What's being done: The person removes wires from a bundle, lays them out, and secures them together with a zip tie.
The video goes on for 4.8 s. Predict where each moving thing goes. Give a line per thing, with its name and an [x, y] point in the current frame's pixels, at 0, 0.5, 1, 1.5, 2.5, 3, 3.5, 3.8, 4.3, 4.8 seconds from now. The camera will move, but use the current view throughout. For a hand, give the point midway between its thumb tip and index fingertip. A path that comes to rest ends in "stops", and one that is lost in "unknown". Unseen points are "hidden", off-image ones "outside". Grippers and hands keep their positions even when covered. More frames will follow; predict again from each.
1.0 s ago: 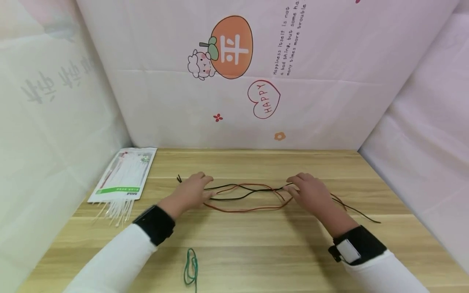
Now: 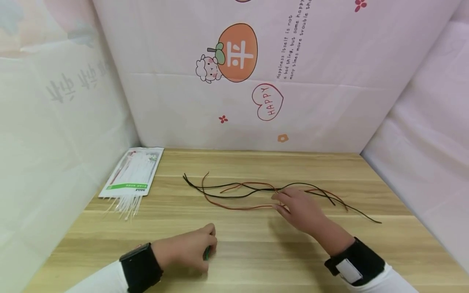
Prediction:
green wire: [207, 253] [228, 198] [239, 193] [243, 204] [245, 206] [251, 201] [253, 194] [254, 193] [255, 200] [254, 190]
left hand: [214, 259] [234, 202] [249, 194] [253, 195] [255, 205] [245, 211] [250, 200] [250, 198] [243, 208] [241, 187]
right hand: [277, 203] [264, 199] [250, 206] [254, 203] [269, 197] [271, 200] [273, 196] [276, 194] [279, 194] [283, 194]

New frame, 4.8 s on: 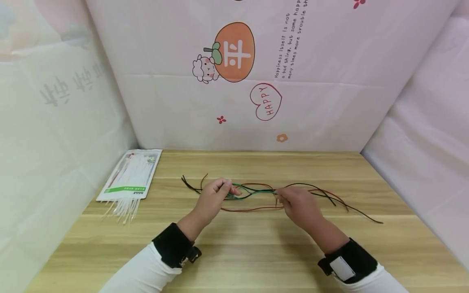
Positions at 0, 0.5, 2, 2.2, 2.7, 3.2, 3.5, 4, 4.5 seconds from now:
left hand: [239, 189] [235, 204] [232, 215] [232, 206] [233, 192] [228, 205] [219, 210] [220, 191] [222, 186]
right hand: [282, 195] [289, 193] [293, 187] [293, 186] [295, 186] [295, 192] [294, 191] [295, 191] [295, 196]

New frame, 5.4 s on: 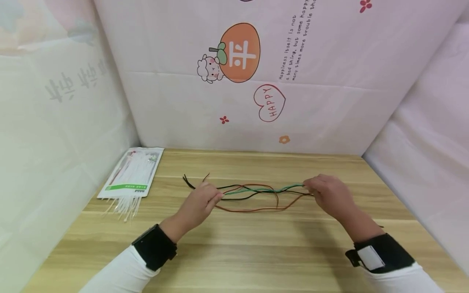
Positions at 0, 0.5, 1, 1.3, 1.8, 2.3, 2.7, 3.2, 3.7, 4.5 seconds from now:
green wire: [262, 190] [261, 191] [262, 192] [259, 191] [260, 194] [255, 184] [257, 184] [255, 189] [254, 189] [251, 191]
left hand: [223, 201] [226, 205] [221, 207] [213, 199] [213, 200] [209, 192] [213, 187] [219, 185] [218, 183] [177, 186]
right hand: [310, 187] [310, 188] [314, 185] [313, 187] [309, 188] [311, 187] [305, 191] [300, 194] [298, 196] [274, 204]

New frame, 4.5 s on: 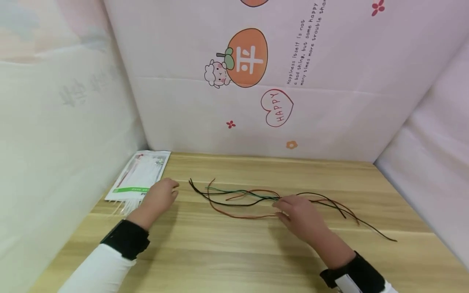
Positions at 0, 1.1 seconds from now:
left hand: [182, 189] [128, 213]
right hand: [279, 211] [197, 227]

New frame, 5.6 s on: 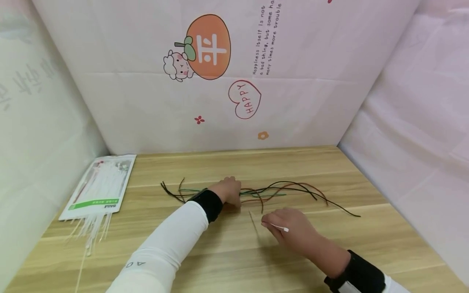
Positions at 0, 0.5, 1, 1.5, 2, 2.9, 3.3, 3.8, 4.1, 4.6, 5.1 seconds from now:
short red wire: [248, 189] [250, 193] [249, 190] [248, 191] [250, 209] stops
white zip tie: [265, 224] [260, 212] [251, 209] [246, 202] [245, 205] [244, 204] [246, 197] [252, 195] [252, 194] [254, 194] [256, 195]
left hand: [243, 201] [241, 197] [237, 193] [242, 188] [246, 189] [244, 172] [252, 171] [254, 171] [256, 173] stops
right hand: [267, 224] [262, 212] [257, 211] [254, 214] [255, 216] [251, 220] [257, 197] [258, 175] [255, 177] stops

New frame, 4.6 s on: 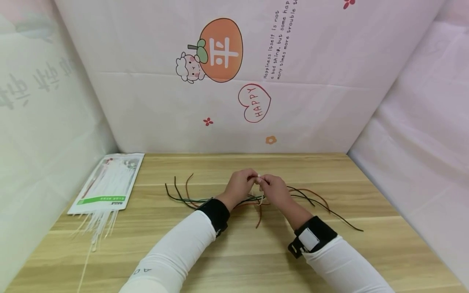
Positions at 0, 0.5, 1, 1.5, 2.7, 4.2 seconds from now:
left hand: [263, 178] [263, 180] [263, 177] [260, 184] [263, 188] [259, 190]

